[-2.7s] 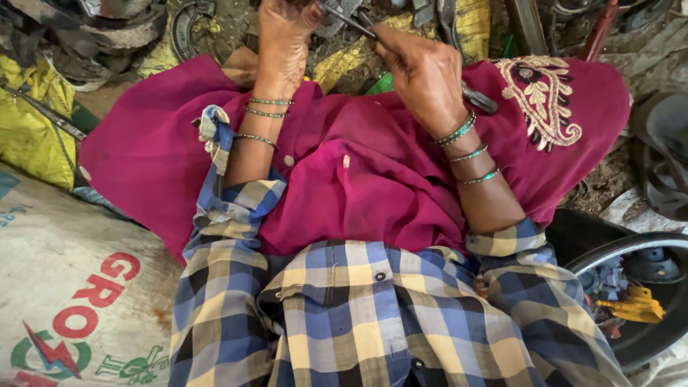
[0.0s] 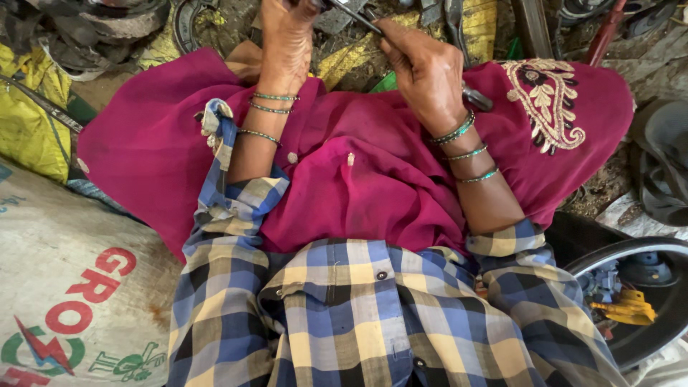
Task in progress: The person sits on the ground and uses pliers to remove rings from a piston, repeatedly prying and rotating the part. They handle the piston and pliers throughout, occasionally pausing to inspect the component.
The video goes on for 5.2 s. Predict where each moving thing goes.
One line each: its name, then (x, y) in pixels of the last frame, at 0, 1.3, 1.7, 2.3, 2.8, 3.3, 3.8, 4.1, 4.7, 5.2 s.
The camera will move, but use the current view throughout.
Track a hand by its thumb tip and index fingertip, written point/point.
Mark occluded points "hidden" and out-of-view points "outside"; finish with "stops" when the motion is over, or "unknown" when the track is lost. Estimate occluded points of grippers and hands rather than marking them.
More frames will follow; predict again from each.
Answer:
grooved metal piston: (316, 3) hidden hidden hidden (350, 10) (371, 27) (372, 34) (379, 50) (376, 25) (381, 8)
thin metal prying tool with dark handle: (409, 49) (423, 54) (418, 58) (441, 58) (434, 38) (429, 39) (408, 40) (439, 15) (445, 10) (422, 9)
right hand: (383, 42)/(381, 22) (395, 30)/(396, 6) (383, 38)/(385, 18) (403, 24)/(404, 10) (402, 17)/(414, 7) (396, 28)/(404, 17) (392, 39)/(404, 9) (414, 4)/(418, 13) outside (400, 6)/outside

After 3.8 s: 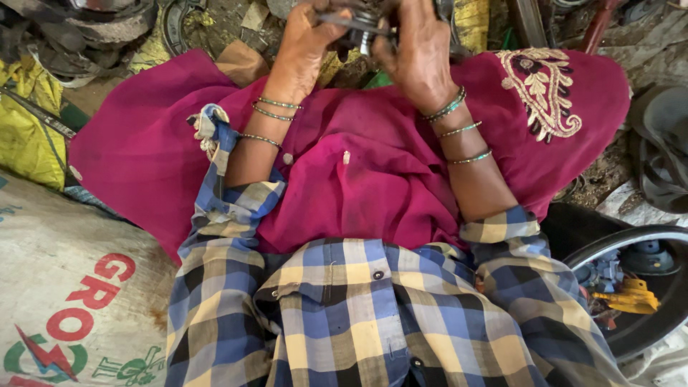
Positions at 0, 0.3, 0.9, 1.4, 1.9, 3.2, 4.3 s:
grooved metal piston: (363, 29) (370, 45) (367, 20) (371, 3) (363, 7) outside outside
thin metal prying tool with dark handle: (400, 34) (431, 8) (436, 2) (413, 2) outside outside (406, 14)
left hand: (347, 19)/(351, 9) (369, 64)/(377, 21) (364, 37)/(365, 1) (347, 6)/outside outside outside (338, 15)/outside
right hand: (385, 34)/(394, 3) outside/(410, 6) outside outside (379, 16)/outside outside (399, 16)/outside

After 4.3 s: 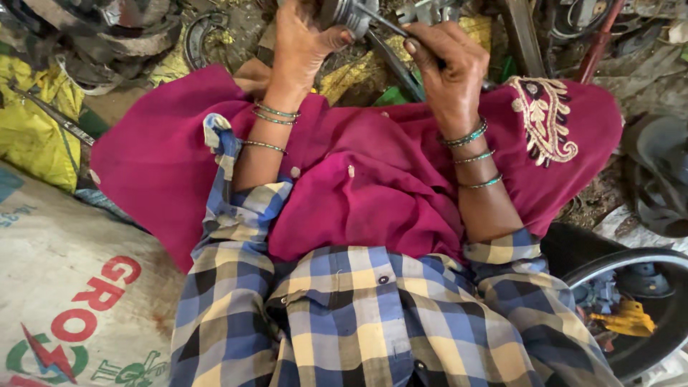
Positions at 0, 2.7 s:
left hand: (349, 38)/outside (337, 18)/outside

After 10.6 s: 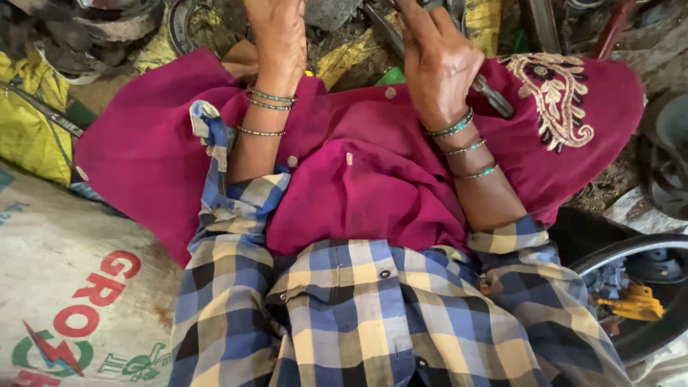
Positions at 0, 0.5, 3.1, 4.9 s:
grooved metal piston: hidden hidden (390, 22) (428, 7)
thin metal prying tool with dark handle: (449, 56) (451, 55) (486, 108) (486, 108)
right hand: (411, 20)/outside (400, 27)/outside (417, 3)/(406, 6) outside

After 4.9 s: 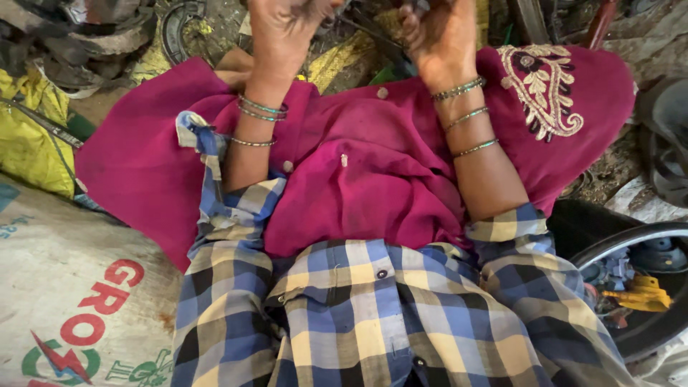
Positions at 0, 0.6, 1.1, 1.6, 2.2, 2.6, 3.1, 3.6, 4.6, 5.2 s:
grooved metal piston: (417, 6) outside outside (374, 66) (370, 87) (367, 95) (358, 91) (373, 77) (356, 64) (375, 43)
left hand: outside outside outside (374, 106)/(368, 45) (378, 114)/(358, 67) (372, 111)/(360, 83) (354, 93)/(343, 72) (372, 126)/(343, 58) (328, 70)/(320, 69) (373, 99)/(353, 71)
right hand: outside outside outside (398, 14)/(369, 37) (388, 66)/(358, 49) (385, 100)/(356, 47) (368, 118)/(350, 56) (396, 99)/(374, 29) (389, 41)/(353, 75) (402, 11)/(365, 53)

